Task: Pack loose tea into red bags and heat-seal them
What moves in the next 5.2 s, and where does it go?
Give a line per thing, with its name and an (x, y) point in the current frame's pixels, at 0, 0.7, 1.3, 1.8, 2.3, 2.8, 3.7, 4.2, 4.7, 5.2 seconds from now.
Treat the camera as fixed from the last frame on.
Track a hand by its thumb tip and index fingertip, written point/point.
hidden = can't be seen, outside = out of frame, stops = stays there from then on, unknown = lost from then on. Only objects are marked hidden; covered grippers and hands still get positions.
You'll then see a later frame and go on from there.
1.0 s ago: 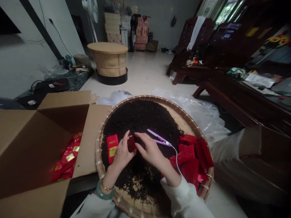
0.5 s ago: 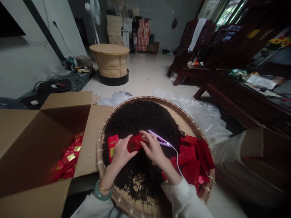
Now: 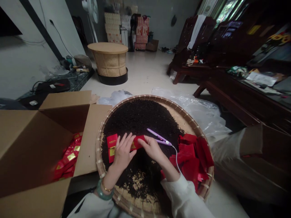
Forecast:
red tea bag with gold label: (136, 143) (128, 143) (129, 142) (130, 142) (131, 144) (137, 144) (134, 155) (135, 156) (133, 150) (134, 157)
left hand: (132, 148)/(135, 136) (132, 144)/(129, 134) (133, 145)/(129, 135) (131, 146)/(129, 134) (133, 146)/(128, 137) (139, 154)/(138, 147) (136, 144)/(136, 150) (141, 154)/(140, 149) (139, 152)/(137, 143) (137, 145)/(138, 146)
right hand: (138, 139)/(138, 144) (145, 163)/(135, 147) (148, 144)/(145, 140) (140, 139)/(136, 135) (131, 146)/(133, 142) (145, 136)/(147, 140) (137, 143)/(141, 151) (136, 141)/(142, 151) (141, 138)/(140, 133) (137, 143)/(138, 146)

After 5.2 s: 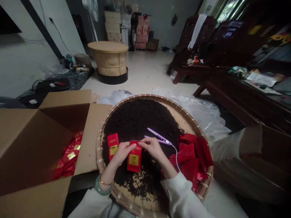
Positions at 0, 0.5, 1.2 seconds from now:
purple heat sealer: (159, 137) (159, 137) (155, 132)
left hand: (138, 144)/(139, 145) (141, 152)/(139, 148) (141, 151)/(138, 148)
right hand: (137, 142)/(138, 145) (142, 138)/(139, 138) (152, 136)/(152, 128)

